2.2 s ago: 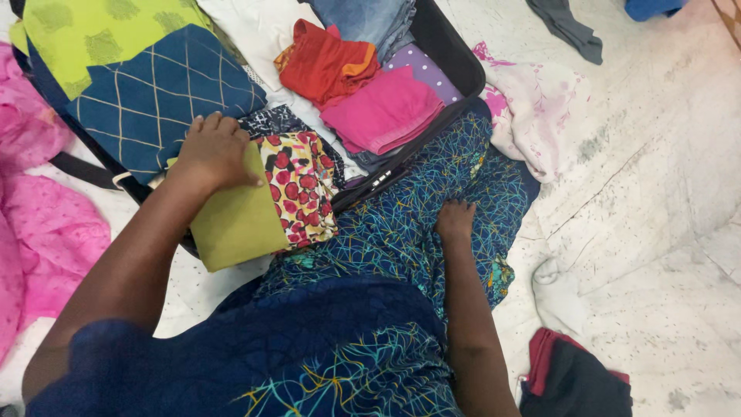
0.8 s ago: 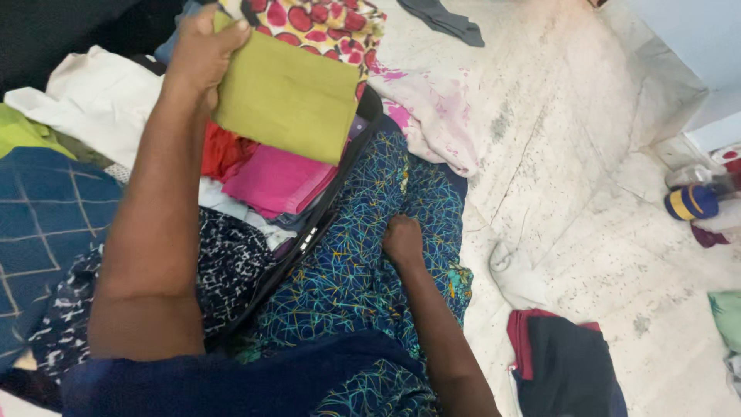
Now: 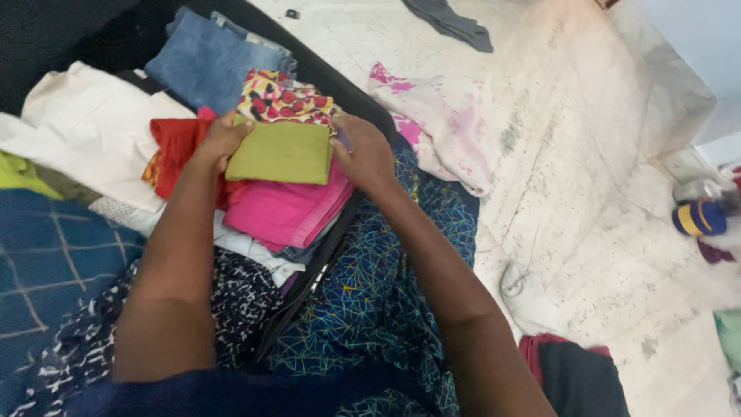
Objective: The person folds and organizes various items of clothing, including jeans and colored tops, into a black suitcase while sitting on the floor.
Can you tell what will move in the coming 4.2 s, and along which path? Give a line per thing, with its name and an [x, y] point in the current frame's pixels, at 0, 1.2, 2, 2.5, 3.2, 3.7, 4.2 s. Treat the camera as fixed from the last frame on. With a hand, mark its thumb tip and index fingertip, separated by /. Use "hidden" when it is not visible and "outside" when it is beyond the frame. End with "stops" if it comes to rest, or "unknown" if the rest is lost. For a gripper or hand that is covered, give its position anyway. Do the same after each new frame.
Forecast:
olive green and red floral folded cloth: [284, 137] [312, 143] [321, 147] [316, 153] [303, 151] stops
left hand: [251, 125]/[254, 114] [310, 111]/[312, 101] [321, 141]/[322, 121] [317, 168]/[319, 145] [305, 180]/[301, 154] [281, 254]/[272, 217] [199, 315]/[135, 248]
right hand: [334, 145]/[337, 120] [323, 149]/[342, 128] [312, 172]/[334, 139] [306, 203]/[331, 151] [301, 204]/[317, 159] [297, 201]/[312, 162] [295, 203]/[309, 164]

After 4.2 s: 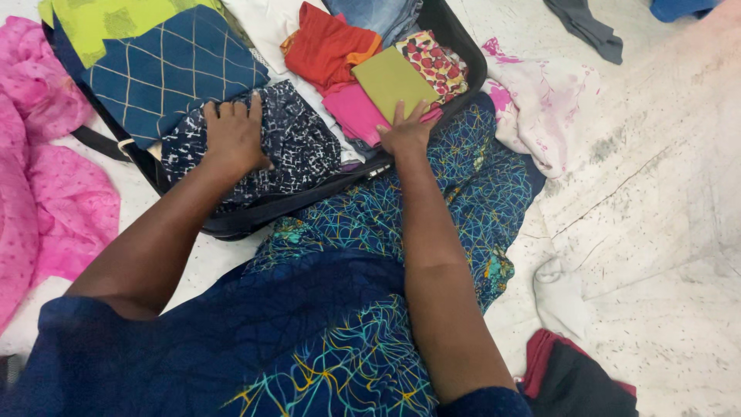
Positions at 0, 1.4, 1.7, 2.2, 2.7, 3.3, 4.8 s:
navy and white patterned garment: [261, 151] [261, 151] [278, 152] [274, 154] [273, 159] [302, 63] hidden
left hand: [273, 170]/[255, 94] [269, 161]/[275, 99] [272, 160]/[281, 105] [260, 169]/[272, 79] [269, 155]/[285, 102] [294, 36]/outside outside

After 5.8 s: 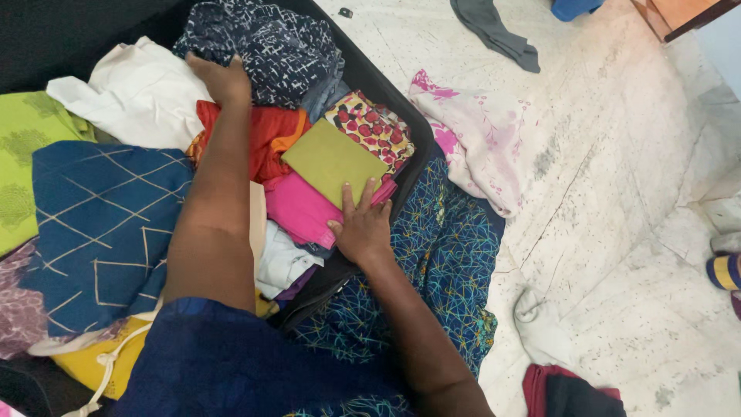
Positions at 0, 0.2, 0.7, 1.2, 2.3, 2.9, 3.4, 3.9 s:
navy and white patterned garment: [264, 50] [265, 50] [262, 33] [268, 74] stops
teal blue checked cloth: [106, 232] [106, 232] [106, 232] [106, 232] [106, 232] [106, 232] [106, 232] [135, 267]
cream drawstring garment: [257, 220] [257, 220] [257, 220] [257, 220] [221, 251] [227, 239] [241, 292] [210, 285]
left hand: [234, 53]/[180, 48] [268, 48]/[205, 27] [258, 47]/[200, 17] [262, 67]/[211, 42] [232, 187]/[206, 179] [230, 227]/[223, 208] [237, 223]/[227, 208] [126, 220]/[106, 210]
right hand: [328, 222]/[350, 184] [326, 222]/[347, 183] [329, 216]/[349, 178] [326, 212]/[345, 173] [326, 209]/[343, 171] [327, 211]/[344, 174] [304, 236]/[319, 208] [306, 241]/[320, 208]

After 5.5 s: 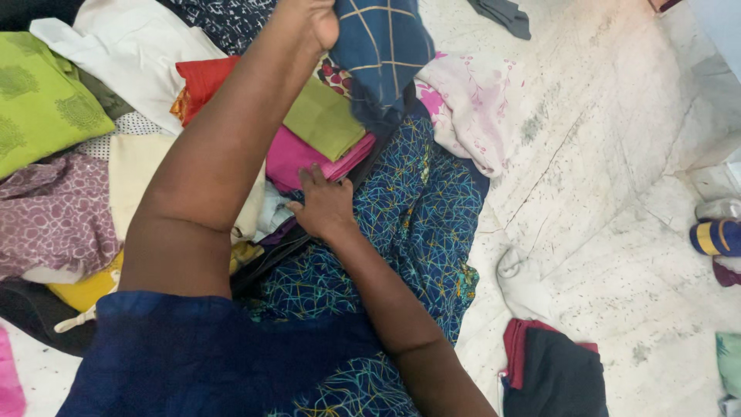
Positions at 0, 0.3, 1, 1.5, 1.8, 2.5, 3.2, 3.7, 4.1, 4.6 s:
teal blue checked cloth: hidden [358, 58] [325, 75] [351, 71] [349, 78] [370, 42] [339, 49] [348, 53] [343, 47] [349, 53]

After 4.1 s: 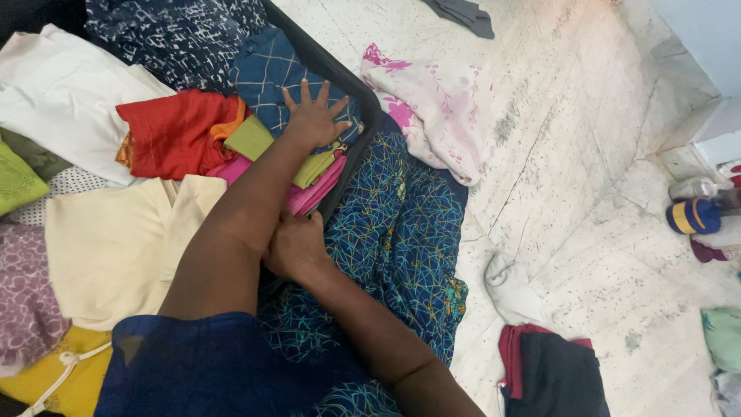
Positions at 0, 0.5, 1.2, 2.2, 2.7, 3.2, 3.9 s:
teal blue checked cloth: [289, 88] [301, 90] [283, 109] stops
cream drawstring garment: [125, 247] [125, 247] [125, 247] [142, 244] [155, 221] [195, 137] [129, 214]
left hand: [350, 125]/[347, 97] [300, 81]/[286, 53] [318, 146]/[318, 123] [99, 229]/[45, 230] [123, 177]/[128, 164] [113, 87]/[113, 63] [45, 216]/[44, 198]

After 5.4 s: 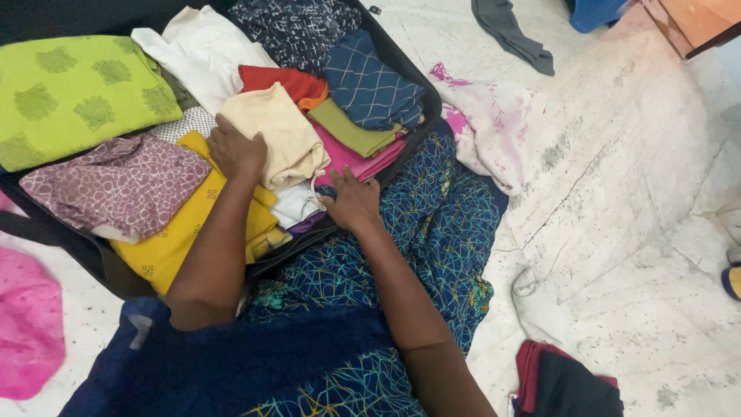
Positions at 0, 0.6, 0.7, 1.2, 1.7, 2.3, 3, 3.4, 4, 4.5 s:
cream drawstring garment: [276, 133] [274, 136] [274, 135] [291, 136] [295, 56] [268, 92] [267, 95] [273, 105] [266, 109] [260, 106]
left hand: [261, 134]/[220, 114] [263, 135]/[209, 119] [263, 137]/[211, 122] [289, 137]/[267, 114] [283, 63]/[262, 40] [269, 105]/[251, 103] [280, 110]/[272, 117] [316, 115]/[319, 120] [317, 100]/[309, 88] [304, 107]/[297, 88]

